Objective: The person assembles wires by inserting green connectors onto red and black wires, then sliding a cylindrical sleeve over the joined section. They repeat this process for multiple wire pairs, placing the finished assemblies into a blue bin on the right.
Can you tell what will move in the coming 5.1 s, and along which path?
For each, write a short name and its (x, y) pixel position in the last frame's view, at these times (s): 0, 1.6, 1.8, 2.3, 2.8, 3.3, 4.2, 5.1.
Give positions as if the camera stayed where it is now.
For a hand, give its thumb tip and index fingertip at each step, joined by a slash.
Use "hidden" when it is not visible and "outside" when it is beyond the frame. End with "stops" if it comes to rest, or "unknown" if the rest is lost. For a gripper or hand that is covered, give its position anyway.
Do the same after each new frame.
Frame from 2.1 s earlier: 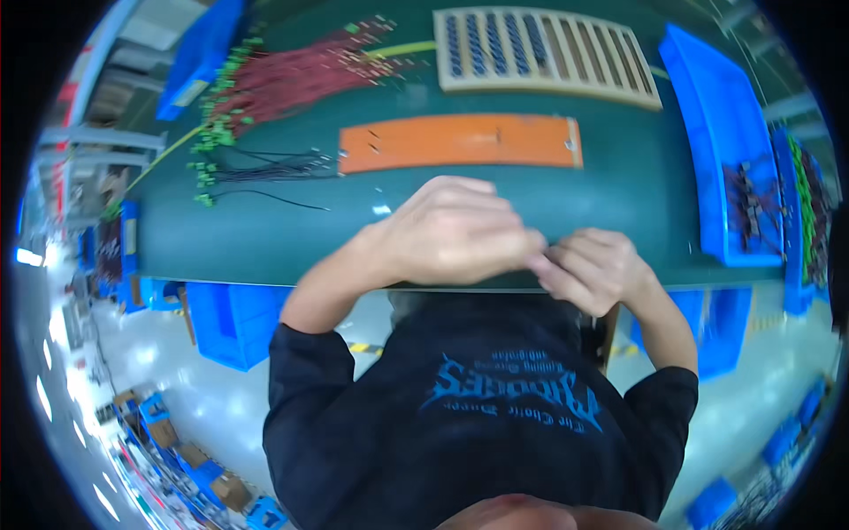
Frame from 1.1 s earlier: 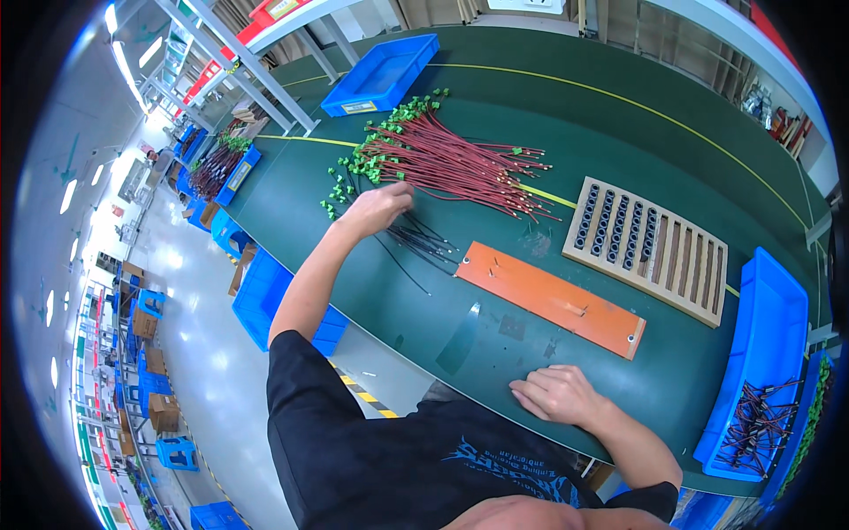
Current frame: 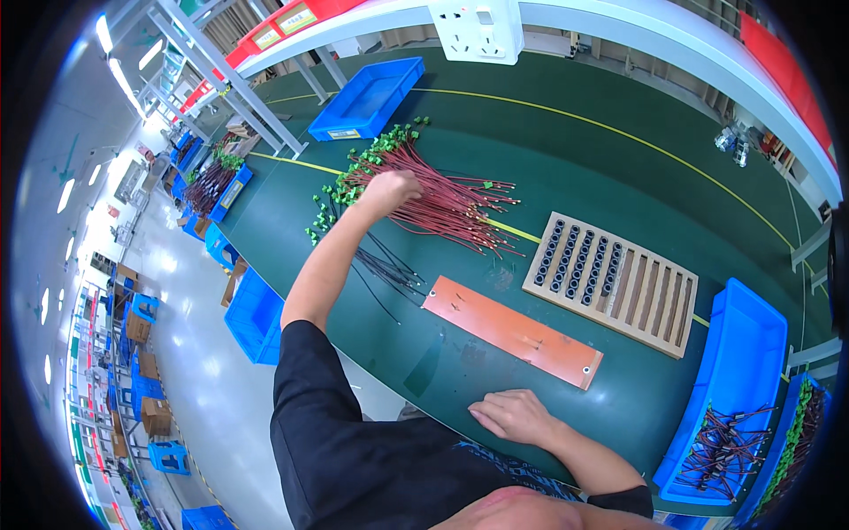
red and black wire pair with green connectors: hidden (344, 256) (350, 276) (345, 287) (291, 232) (453, 276) (491, 337) (527, 334)
dark cylindrical ferrite sleeve: (606, 290) (606, 290) (606, 290) (606, 290) (606, 290) (617, 288) (577, 332) (629, 339)
left hand: (415, 197)/(417, 190) (342, 250)/(344, 246) (348, 274)/(353, 272) (338, 293)/(344, 290) (287, 230)/(292, 226) (452, 277)/(455, 277) (514, 339)/(513, 344) (492, 340)/(498, 341)
right hand: (478, 416)/(480, 411) (483, 413)/(483, 408) (485, 411)/(483, 407) (481, 411)/(481, 406) (566, 336)/(570, 331) (624, 293)/(625, 293) (591, 337)/(580, 326) (633, 343)/(627, 325)

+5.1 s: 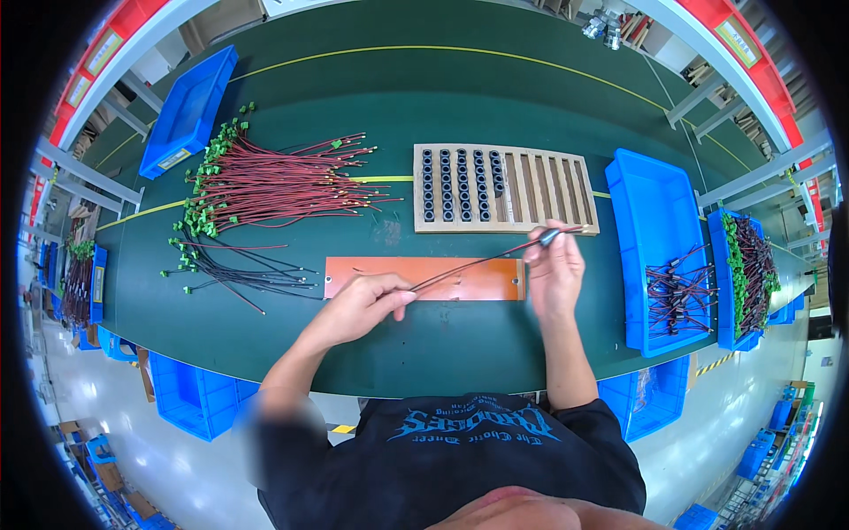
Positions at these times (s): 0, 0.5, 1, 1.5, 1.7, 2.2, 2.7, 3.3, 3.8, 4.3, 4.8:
red and black wire pair with green connectors: (444, 274) (504, 280) (440, 278) (426, 281) (438, 283) (439, 288) (440, 290) (437, 293) (436, 292) (437, 287) (430, 277)
dark cylindrical ferrite sleeve: (548, 237) (468, 283) (385, 275) (369, 274) (381, 275) (382, 275) (383, 276) (381, 276) (379, 276) (381, 273) (374, 273)
left hand: (411, 296)/(418, 294) (408, 302)/(410, 293) (354, 295)/(354, 265) (342, 287)/(342, 260) (350, 289)/(352, 271) (351, 295)/(349, 276) (347, 295)/(347, 281) (348, 288)/(346, 275) (344, 280)/(340, 261) (348, 277)/(346, 260) (350, 285)/(351, 254)
right hand: (553, 239)/(539, 225) (475, 286)/(453, 275) (399, 276)/(378, 266) (383, 277)/(367, 271) (394, 277)/(378, 272) (388, 278)/(376, 275) (386, 281)/(376, 275) (386, 284)/(374, 278) (384, 284)/(373, 275) (385, 284)/(375, 268) (383, 281)/(367, 273)

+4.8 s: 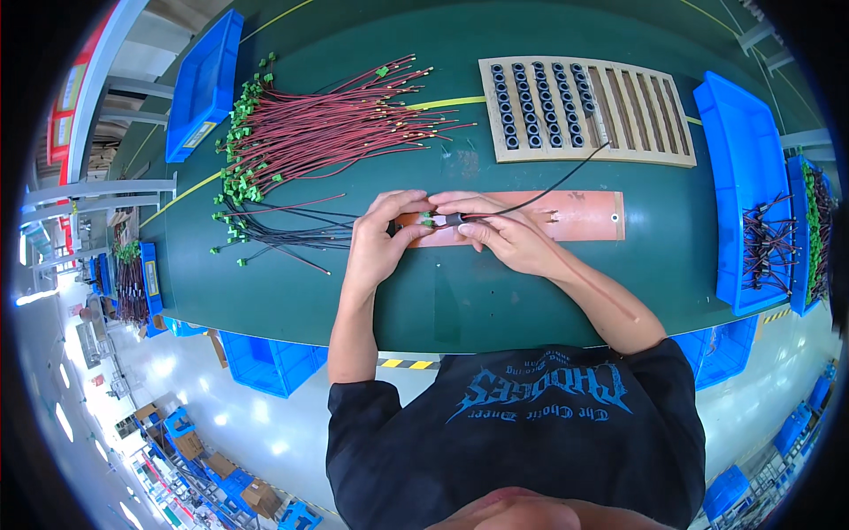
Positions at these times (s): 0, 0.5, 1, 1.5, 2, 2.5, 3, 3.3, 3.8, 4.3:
red and black wire pair with green connectors: (517, 215) (492, 254) (396, 184) (372, 193) (495, 200) (522, 200) (523, 201) (529, 202) (536, 213) (535, 215)
dark cylindrical ferrite sleeve: (452, 219) hidden hidden hidden (492, 213) (551, 199) stops
left hand: (423, 230)/(420, 195) (461, 286)/(488, 268) (352, 197)/(351, 161) (311, 196)/(309, 168) (483, 177)/(486, 167) (498, 183)/(503, 172) (506, 186)/(508, 174) (519, 208)/(517, 206) (525, 216)/(523, 214) (523, 218)/(517, 216)
right hand: (464, 225)/(443, 216) (451, 229)/(442, 215) (455, 216)/(454, 206) (458, 217)/(451, 206) (494, 222)/(485, 206) (552, 204)/(554, 188) (556, 196)/(550, 183) (556, 198)/(556, 186) (560, 205)/(572, 199) (558, 206)/(568, 201)

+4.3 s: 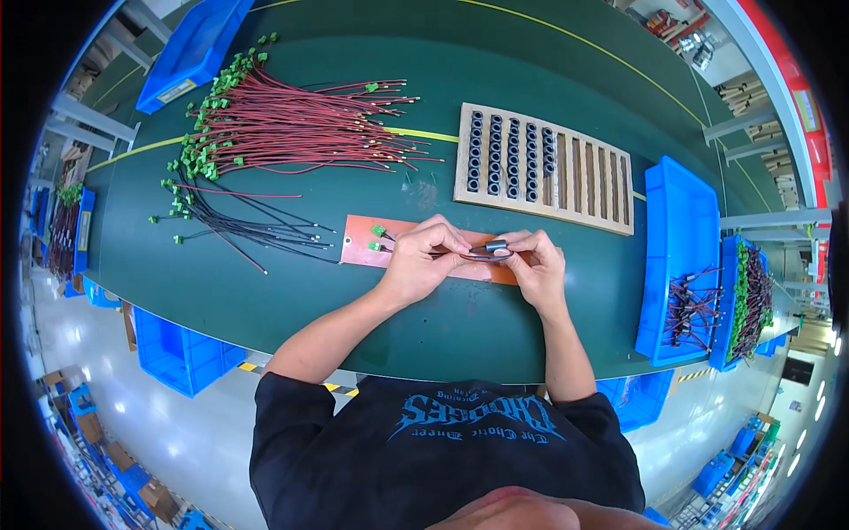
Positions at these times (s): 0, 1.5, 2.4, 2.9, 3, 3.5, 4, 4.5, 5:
dark cylindrical ferrite sleeve: (496, 246) (480, 251) (470, 259) (479, 257) (481, 257) (491, 256) (474, 255) (464, 258) (472, 255)
left hand: (466, 257)/(462, 254) (460, 260)/(466, 265) (470, 265)/(483, 246) (489, 253)/(492, 250) (489, 252)/(491, 250) (485, 254)/(485, 254) (471, 280)/(486, 242) (469, 268)/(472, 244) (467, 262)/(469, 252)
right hand: (500, 252)/(510, 248) (500, 252)/(496, 245) (519, 254)/(528, 253) (504, 254)/(502, 248) (503, 254)/(500, 249) (503, 253)/(501, 256) (500, 251)/(505, 261) (511, 257)/(520, 267) (523, 257)/(532, 268)

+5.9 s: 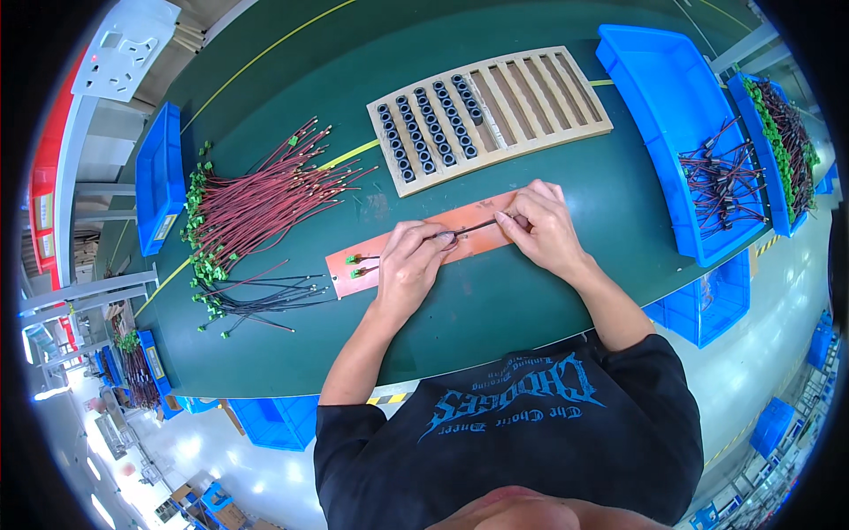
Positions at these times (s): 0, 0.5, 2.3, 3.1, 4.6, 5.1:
red and black wire pair with green connectors: (446, 238) (445, 240) (447, 239) (450, 237) (461, 214) (463, 213)
left hand: (449, 246)/(448, 237) (450, 246)/(437, 232) (454, 246)/(450, 232) (458, 244)/(455, 226) (500, 205)/(498, 214) (502, 204)/(497, 212)
right hand: (501, 216)/(519, 222) (511, 208)/(525, 215) (482, 231)/(486, 227) (486, 229)/(491, 224) (510, 196)/(518, 201) (511, 190)/(518, 199)

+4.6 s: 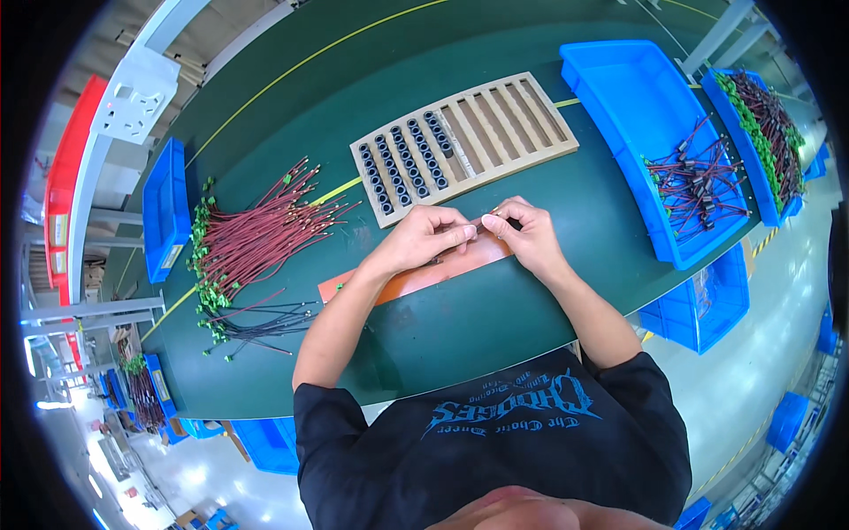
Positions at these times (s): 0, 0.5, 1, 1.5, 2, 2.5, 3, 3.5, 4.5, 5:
red and black wire pair with green connectors: (438, 242) (440, 241) (422, 258) (424, 262) (434, 260) (432, 260) (429, 259) (384, 264) (375, 260) (413, 253)
dark cylindrical ferrite sleeve: hidden hidden (426, 257) (427, 260) (429, 260) (431, 259) (433, 258) (386, 262) (376, 256) (418, 252)
left hand: (473, 231)/(472, 240) (474, 231)/(471, 239) (480, 239)/(475, 239) (482, 245)/(475, 246) (481, 249)/(474, 249) (480, 250)/(472, 250) (422, 276)/(427, 250) (394, 274)/(405, 246) (359, 240)/(398, 256) (408, 264)/(427, 245)
right hand: (483, 222)/(491, 227) (483, 217)/(491, 225) (484, 229)/(493, 229) (488, 235)/(500, 235) (485, 243)/(499, 240) (483, 244)/(495, 243) (487, 221)/(499, 224) (391, 184)/(394, 190) (375, 174)/(372, 205) (407, 168)/(393, 184)

